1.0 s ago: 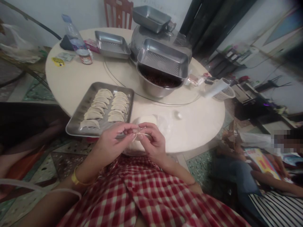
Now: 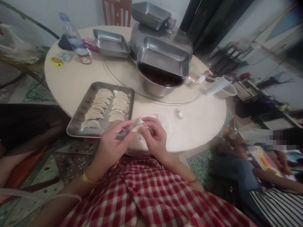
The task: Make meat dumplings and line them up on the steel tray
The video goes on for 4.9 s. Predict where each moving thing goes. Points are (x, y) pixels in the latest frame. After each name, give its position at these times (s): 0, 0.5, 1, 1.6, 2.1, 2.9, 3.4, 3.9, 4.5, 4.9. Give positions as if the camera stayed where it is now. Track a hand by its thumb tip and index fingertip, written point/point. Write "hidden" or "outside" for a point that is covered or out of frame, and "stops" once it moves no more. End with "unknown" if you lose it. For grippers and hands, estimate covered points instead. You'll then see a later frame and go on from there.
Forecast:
crescent-shaped dumpling: (137, 129) (137, 130) (133, 127) (138, 129) (142, 129) (139, 128) (144, 130) (145, 130) (148, 131) (148, 131)
left hand: (133, 131)/(134, 123) (134, 133)/(131, 115) (132, 125)/(136, 120) (144, 128)/(139, 124) (146, 131)/(139, 128) (141, 129)/(141, 126) (143, 130)/(144, 128) (146, 132)/(147, 128) (149, 132)/(147, 128) (150, 130)/(149, 129)
right hand: (142, 128)/(140, 128) (141, 129)/(139, 128) (145, 126)/(138, 112) (153, 131)/(149, 126) (153, 127)/(151, 130) (160, 129)/(155, 125) (154, 133)/(152, 130) (158, 126)/(154, 128) (158, 131)/(152, 132) (155, 134)/(152, 131)

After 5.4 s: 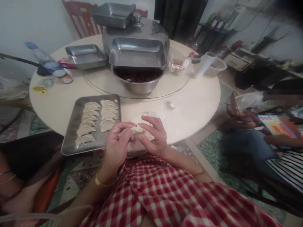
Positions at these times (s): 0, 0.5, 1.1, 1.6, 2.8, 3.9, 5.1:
crescent-shaped dumpling: (130, 132) (131, 135) (133, 139) (128, 135) (97, 135) (109, 133) (109, 136)
left hand: (134, 128)/(130, 129) (133, 133)/(130, 134) (122, 135)/(133, 130) (126, 136)/(124, 122) (95, 132)/(96, 130) (107, 133)/(109, 133) (102, 127)/(101, 131)
right hand: (139, 135)/(136, 126) (133, 143)/(134, 121) (127, 142)/(120, 131) (130, 134)/(122, 127) (121, 126)/(119, 118) (127, 128)/(122, 125) (113, 125)/(116, 127)

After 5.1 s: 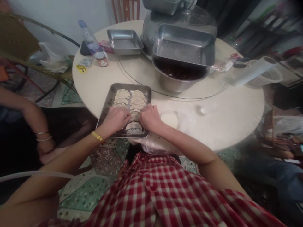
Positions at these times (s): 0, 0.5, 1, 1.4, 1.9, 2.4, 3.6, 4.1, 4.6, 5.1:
left hand: (130, 116)/(127, 119) (132, 122)/(128, 125) (134, 122)/(132, 124) (129, 124)/(126, 125) (126, 125)/(122, 128) (132, 123)/(128, 123) (112, 118)/(112, 114) (118, 109)/(118, 102) (120, 99)/(118, 93) (120, 99)/(117, 94)
right hand: (141, 116)/(142, 118) (138, 122)/(139, 124) (138, 122)/(139, 124) (138, 123)/(141, 124) (140, 124)/(141, 126) (138, 122)/(140, 124) (212, 132)/(209, 128) stops

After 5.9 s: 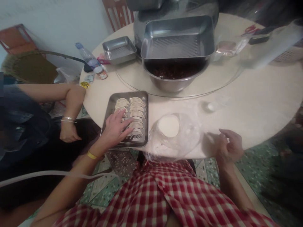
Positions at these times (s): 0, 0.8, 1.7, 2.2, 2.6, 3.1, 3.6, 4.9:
left hand: (132, 127)/(133, 120) (130, 111)/(129, 101) (116, 137)/(119, 130) (114, 140)/(117, 133) (115, 138)/(117, 131) (118, 139)/(119, 131) (120, 147)/(122, 139) (171, 134)/(167, 135)
right hand: (223, 135)/(219, 130) (222, 135)/(219, 131) (222, 133)/(219, 128) (229, 129)/(226, 123) (234, 122)/(229, 117) (228, 128)/(225, 123) (230, 131)/(226, 125) (177, 132)/(174, 131)

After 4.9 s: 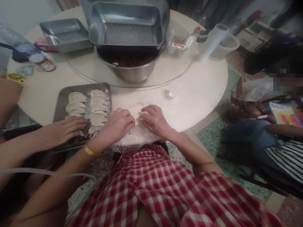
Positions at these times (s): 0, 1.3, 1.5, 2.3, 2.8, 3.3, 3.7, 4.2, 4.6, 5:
round dumpling wrapper: (136, 113) (125, 111) (124, 110) (125, 114) (125, 112) (124, 113) (123, 111) (120, 114) (122, 118) (121, 116)
long metal spoon: hidden hidden hidden (139, 52) (134, 59) (136, 56) (141, 48) (125, 95) (123, 104) (116, 104)
left hand: (135, 123)/(133, 125) (108, 104)/(126, 96) (104, 104)/(122, 96) (108, 105)/(122, 99) (110, 104)/(122, 97) (108, 104)/(121, 97) (106, 104)/(118, 95) (101, 104)/(117, 93) (113, 113)/(118, 100) (119, 110)/(118, 102)
right hand: (141, 120)/(138, 120) (134, 115)/(131, 115) (130, 72)/(128, 67) (135, 46)/(136, 51) (132, 56)/(133, 65) (136, 46)/(134, 54) (154, 32)/(153, 38) (151, 70)/(145, 82) (145, 87)/(138, 94) (146, 96)/(133, 102)

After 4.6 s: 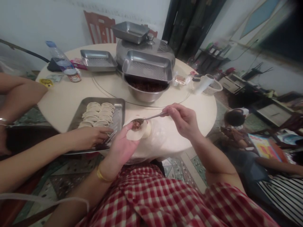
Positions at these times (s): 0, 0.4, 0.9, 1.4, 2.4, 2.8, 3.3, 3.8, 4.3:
round dumpling wrapper: (136, 130) (136, 127) (134, 126) (133, 124) (146, 131) (146, 130) (146, 136) (142, 132) (141, 128)
long metal spoon: (151, 118) (147, 117) (154, 107) (159, 82) hidden hidden hidden hidden hidden
left hand: (132, 124)/(136, 115) (137, 122)/(138, 116) (126, 117)/(136, 112) (129, 117)/(134, 111) (138, 122)/(148, 117) (136, 120)/(148, 116) (133, 123)/(150, 119) (126, 118)/(144, 115) (124, 116)/(142, 112)
right hand: (169, 109)/(162, 113) (169, 115)/(160, 117) (179, 105)/(170, 107) (170, 79)/(166, 82) (181, 106)/(178, 105) (198, 102)/(189, 99) (164, 131)/(149, 120) (163, 142)/(150, 127) (155, 162)/(146, 150)

